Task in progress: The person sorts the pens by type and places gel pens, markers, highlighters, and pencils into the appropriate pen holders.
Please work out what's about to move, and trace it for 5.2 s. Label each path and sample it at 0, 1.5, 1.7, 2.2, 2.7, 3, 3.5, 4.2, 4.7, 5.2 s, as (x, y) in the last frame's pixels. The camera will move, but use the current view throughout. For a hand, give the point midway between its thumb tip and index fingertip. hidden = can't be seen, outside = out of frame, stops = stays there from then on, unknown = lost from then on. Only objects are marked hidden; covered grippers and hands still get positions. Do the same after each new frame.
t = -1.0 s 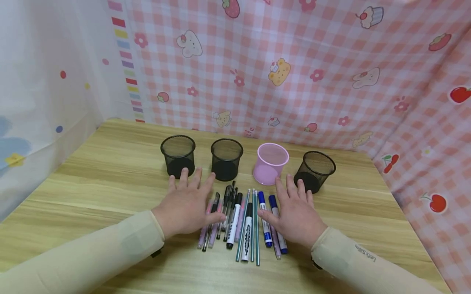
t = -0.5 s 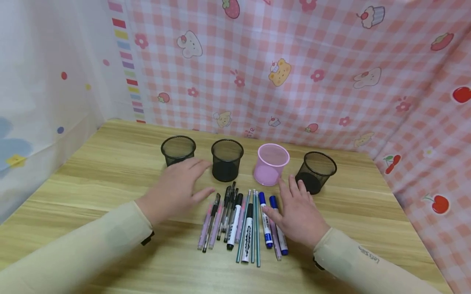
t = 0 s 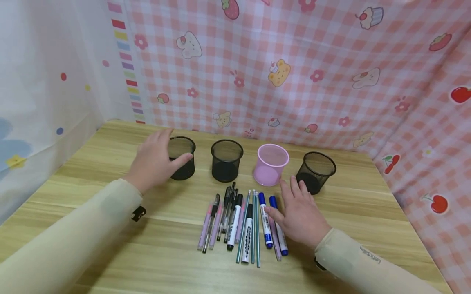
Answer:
blue-capped white marker: (280, 232) (280, 232) (279, 226) (281, 225) (282, 219) (280, 209) (266, 185) (249, 156) (238, 145) (227, 139)
right hand: (271, 190) (271, 193) (270, 195) (271, 200) (275, 193) (279, 182) (277, 164) (270, 143) (262, 136) (250, 132)

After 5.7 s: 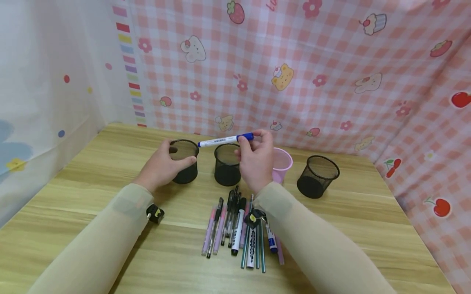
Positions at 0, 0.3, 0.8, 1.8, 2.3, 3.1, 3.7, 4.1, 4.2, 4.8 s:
blue-capped white marker: (225, 140) (220, 142) (214, 147) (203, 151) (196, 153) (190, 154) stops
right hand: (244, 135) (237, 137) (230, 140) (219, 143) (214, 146) (208, 149) (207, 150) (208, 150) (208, 150) (213, 151)

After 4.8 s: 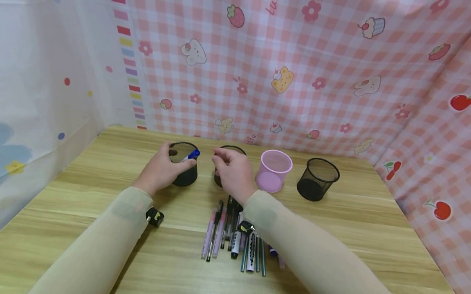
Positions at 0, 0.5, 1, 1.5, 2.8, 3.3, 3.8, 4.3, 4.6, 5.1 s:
blue-capped white marker: (273, 252) (273, 252) (273, 252) (273, 252) (273, 252) (273, 252) (273, 252) (269, 227) stops
right hand: (213, 153) (236, 159) (256, 174) (262, 187) (261, 201) (260, 203) (259, 205) stops

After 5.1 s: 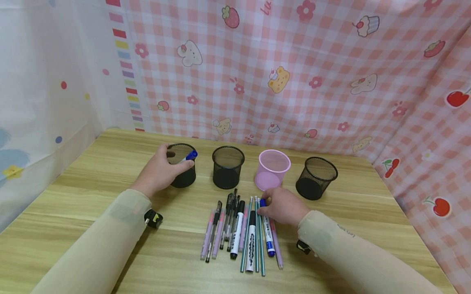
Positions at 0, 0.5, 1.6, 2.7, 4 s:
blue-capped white marker: (267, 228) (267, 228) (269, 223) (267, 206) (253, 172)
right hand: (257, 206) (257, 207) (261, 199) (266, 182) (266, 157)

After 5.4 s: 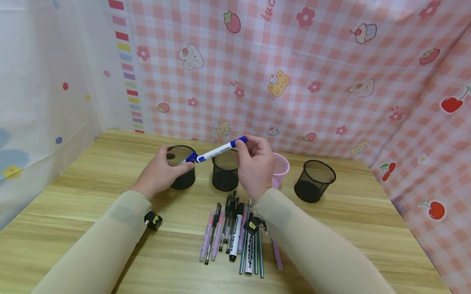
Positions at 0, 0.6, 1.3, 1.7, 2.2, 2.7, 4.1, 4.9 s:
blue-capped white marker: (222, 149) (216, 149) (206, 153) (201, 153) (197, 156) (194, 157) (189, 159) (189, 159)
right hand: (239, 139) (232, 141) (223, 144) (219, 146) (215, 147) (213, 149) (220, 153) (248, 166)

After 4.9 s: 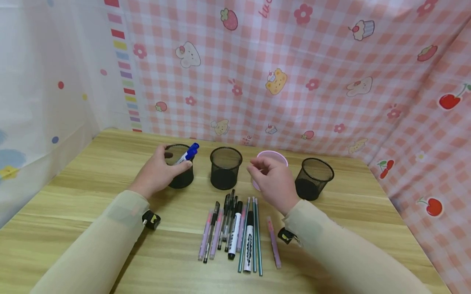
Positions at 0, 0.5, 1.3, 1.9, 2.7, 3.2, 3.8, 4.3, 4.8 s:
black-capped white marker: (249, 242) (249, 242) (249, 242) (250, 242) (252, 237) (255, 237) (254, 238) (255, 237) (255, 233)
right hand: (246, 165) (251, 177) (248, 208) (245, 221) (245, 218) (245, 216) (247, 218) (247, 215) (247, 208)

